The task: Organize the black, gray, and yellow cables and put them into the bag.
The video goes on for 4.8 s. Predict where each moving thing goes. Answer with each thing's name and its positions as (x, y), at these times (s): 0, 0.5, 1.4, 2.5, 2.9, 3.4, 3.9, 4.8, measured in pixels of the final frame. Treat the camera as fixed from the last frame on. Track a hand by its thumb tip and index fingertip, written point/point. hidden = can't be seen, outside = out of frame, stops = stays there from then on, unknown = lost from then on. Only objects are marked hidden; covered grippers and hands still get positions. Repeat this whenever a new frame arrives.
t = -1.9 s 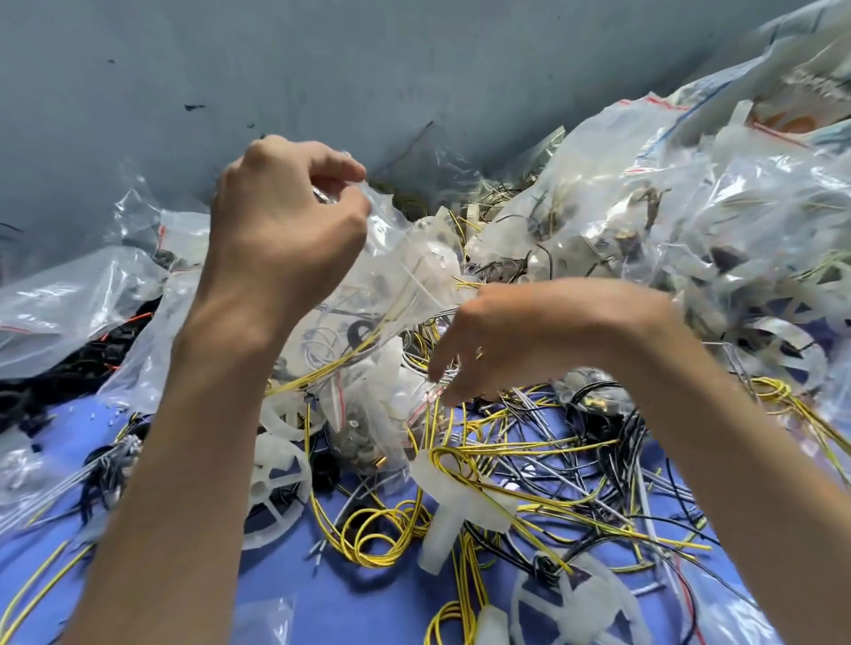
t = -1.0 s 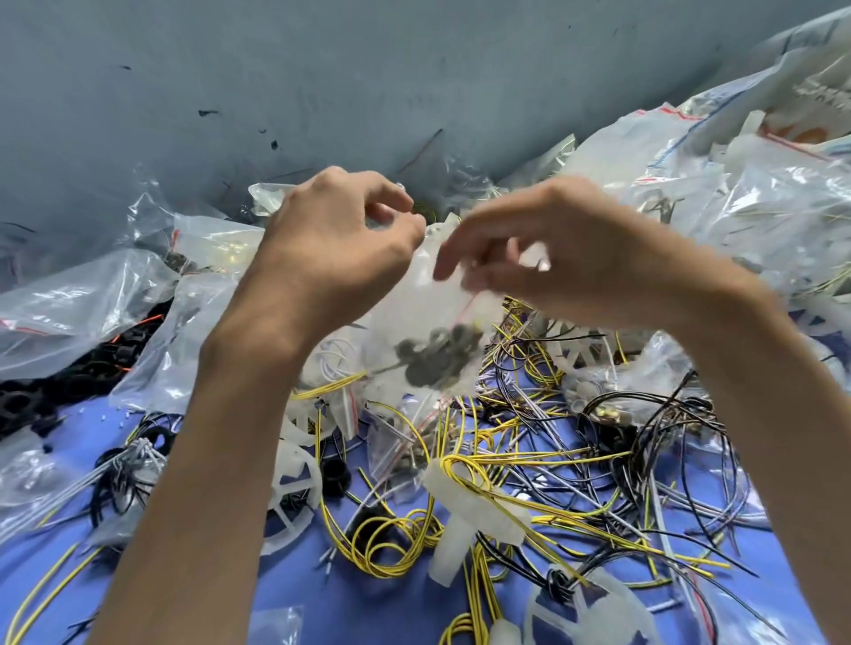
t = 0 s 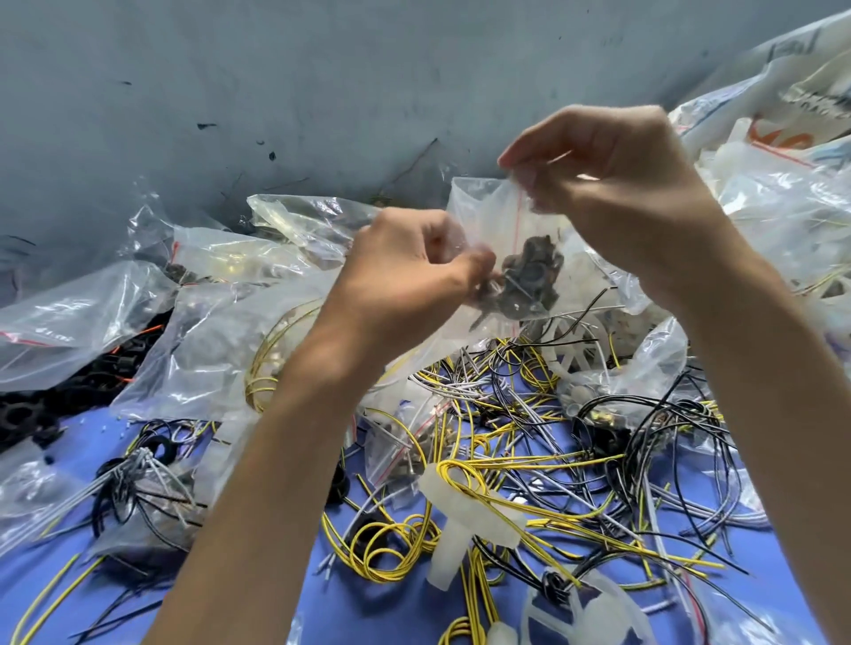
small zip bag of dark parts: (512, 259) (460, 200) (486, 196) (457, 226) hidden hidden hidden hidden
clear zip bag with cables: (372, 339) (345, 343) (387, 330) (433, 318) (518, 303) (533, 300) (528, 298) (513, 255)
left hand: (498, 255)/(469, 278) (462, 204)/(478, 217) (482, 187)/(458, 176) (406, 239)/(461, 150) (442, 264)/(544, 125) (411, 236)/(477, 154) (504, 315)/(530, 278) (469, 303)/(474, 283)
right hand: (517, 173)/(499, 164) (448, 228)/(470, 208) (481, 223)/(488, 186) (453, 244)/(448, 244) (489, 281)/(507, 313) (521, 284)/(500, 249) (518, 237)/(506, 254) (488, 235)/(487, 182)

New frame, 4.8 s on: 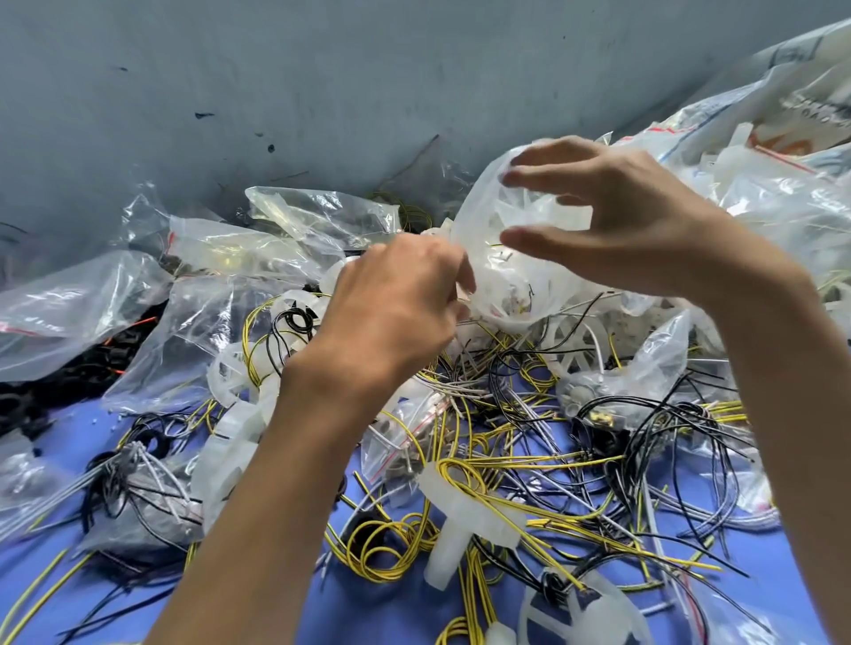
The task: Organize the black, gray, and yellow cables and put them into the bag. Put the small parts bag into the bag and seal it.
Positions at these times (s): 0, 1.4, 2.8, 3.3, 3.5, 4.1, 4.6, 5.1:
clear zip bag with cables: (519, 253) (484, 306) (478, 316) (483, 321) (486, 323) (493, 322) (495, 325) (499, 326)
left hand: (473, 300)/(478, 280) (374, 159)/(341, 116) (369, 180)/(334, 156) (408, 186)/(372, 157) (400, 186)/(363, 158) (428, 189)/(391, 155) (427, 190)/(387, 152) (442, 192)/(398, 149)
right hand: (494, 231)/(494, 178) (583, 184)/(581, 176) (577, 175)/(578, 180) (570, 183)/(564, 188) (574, 184)/(565, 195) (565, 192)/(557, 198) (552, 200)/(555, 205) (556, 197)/(557, 200)

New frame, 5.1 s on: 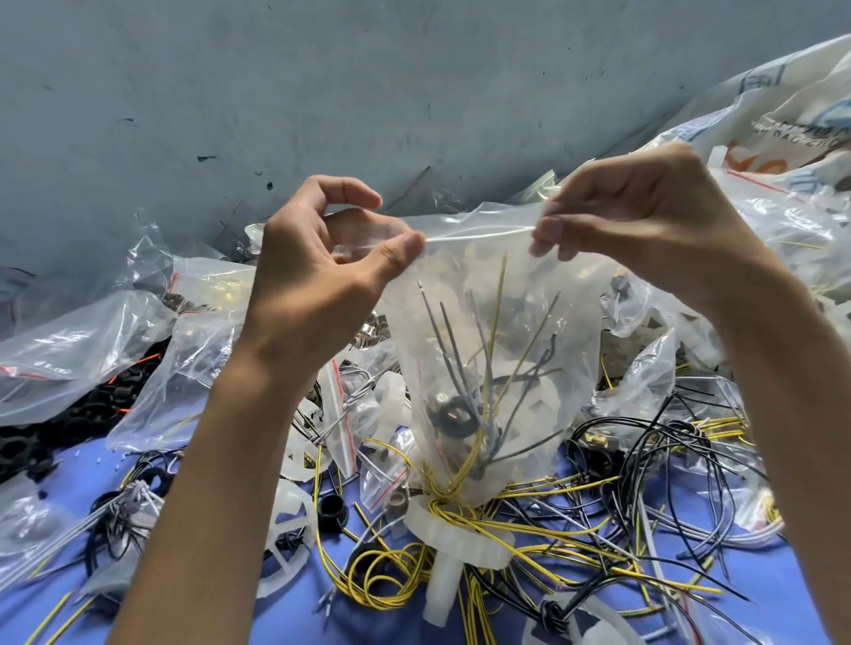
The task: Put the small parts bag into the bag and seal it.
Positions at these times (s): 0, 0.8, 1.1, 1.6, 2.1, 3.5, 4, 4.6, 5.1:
clear zip bag with cables: (485, 356) (488, 359) (487, 360) (487, 362) (490, 364) (498, 371) (496, 372) (488, 368) (484, 365)
left hand: (425, 235)/(383, 199) (446, 247)/(419, 211) (455, 246)/(422, 202) (464, 246)/(441, 191) (472, 249)/(451, 190) (497, 254)/(485, 194) (485, 260)/(466, 210) (426, 269)/(445, 262) (408, 266)/(426, 265)
right hand: (533, 233)/(533, 237) (520, 247)/(519, 245) (512, 245)/(509, 233) (508, 246)/(504, 247) (508, 251)/(510, 248) (489, 255)/(482, 259) (485, 259)/(493, 262) (512, 254)/(500, 252) (517, 246)/(509, 241)

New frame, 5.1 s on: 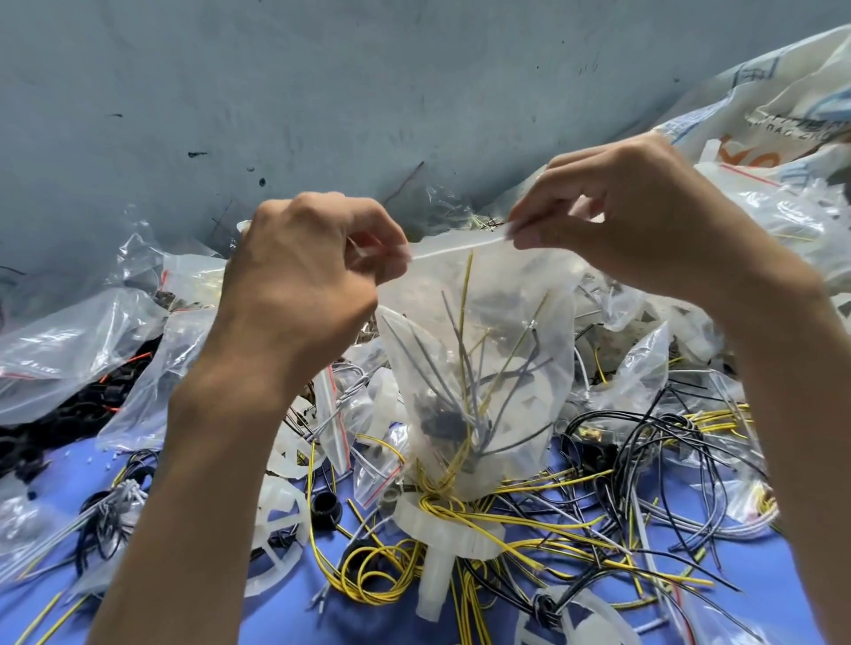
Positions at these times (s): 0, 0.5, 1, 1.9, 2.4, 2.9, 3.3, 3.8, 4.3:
clear zip bag with cables: (476, 359) (465, 357) (464, 351) (485, 299) (492, 235) (401, 213) (470, 159) (645, 224) (661, 226)
left hand: (398, 260)/(416, 258) (393, 267)/(396, 263) (381, 265)/(379, 263) (382, 194)/(329, 168) (544, 335)/(501, 276) (376, 220)/(392, 238) (410, 199)/(430, 222) (409, 195)/(410, 201) (399, 222)/(411, 230)
right hand: (509, 240)/(500, 234) (509, 229)/(505, 225) (518, 215)/(514, 213) (506, 199)/(511, 243) (549, 109)/(534, 132) (429, 322)/(415, 139) (501, 220)/(525, 145) (581, 258)/(579, 192) (549, 294)/(568, 240)

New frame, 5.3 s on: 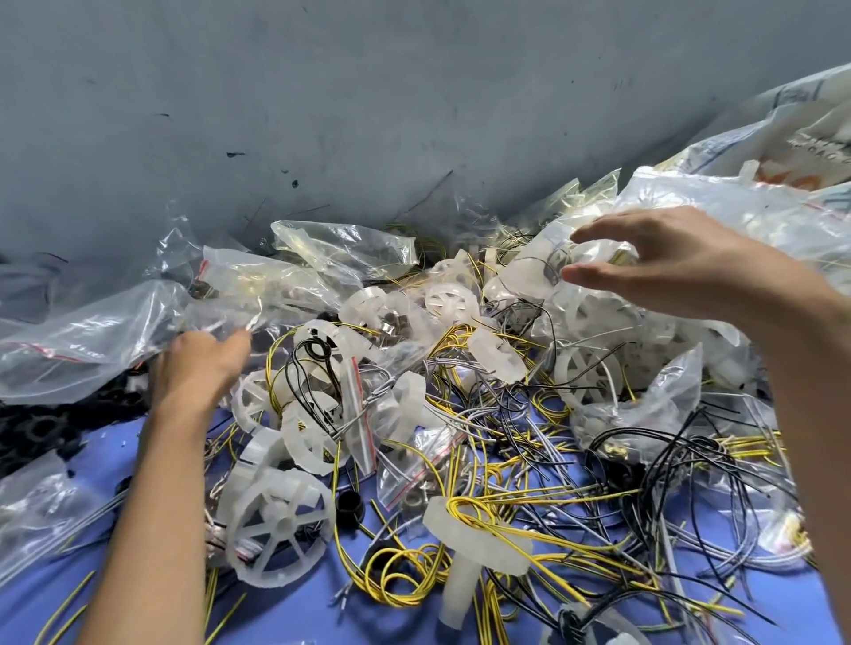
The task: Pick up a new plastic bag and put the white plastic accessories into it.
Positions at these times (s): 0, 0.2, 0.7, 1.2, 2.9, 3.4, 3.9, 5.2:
clear bag with red zip strip: (219, 326) (222, 281) (435, 318) (443, 349) (414, 275) (410, 294) (427, 314) (490, 295)
white plastic wheel with shaft: (476, 541) (476, 541) (476, 541) (476, 541) (476, 541) (482, 513) (504, 349) (472, 302)
left hand: (238, 330)/(223, 360) (207, 257)/(209, 277) (314, 236)/(342, 265) (389, 205)/(373, 219) (315, 252)/(392, 210) (330, 259)/(404, 231) (371, 292)/(447, 265) (414, 276)/(477, 204)
right hand: (556, 268)/(561, 233) (550, 265)/(552, 234) (531, 310)/(499, 219) (510, 266)/(492, 247) unknown

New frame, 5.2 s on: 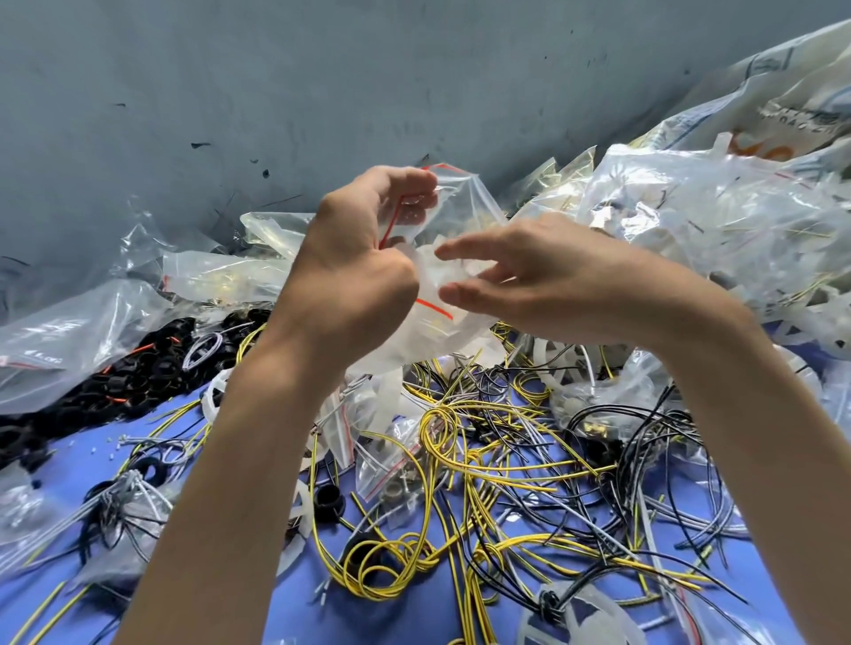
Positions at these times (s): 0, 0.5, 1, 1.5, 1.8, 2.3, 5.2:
clear bag with red zip strip: (432, 273) (434, 275) (431, 279) (437, 279) (430, 286) (402, 237) (405, 298)
white plastic wheel with shaft: (439, 286) (441, 282) (435, 287) (439, 285) (433, 292) (402, 297) (378, 358)
left hand: (378, 261)/(438, 183) (370, 259)/(435, 180) (387, 256)/(434, 173) (377, 254)/(450, 182) (385, 272)/(409, 222) (308, 196)/(361, 119) (378, 279)/(431, 233)
right hand: (428, 285)/(419, 245) (431, 285)/(421, 266) (442, 323)/(421, 200) (438, 314)/(434, 178) (433, 326)/(421, 191) (409, 305)/(370, 222) (447, 496)/(409, 451)

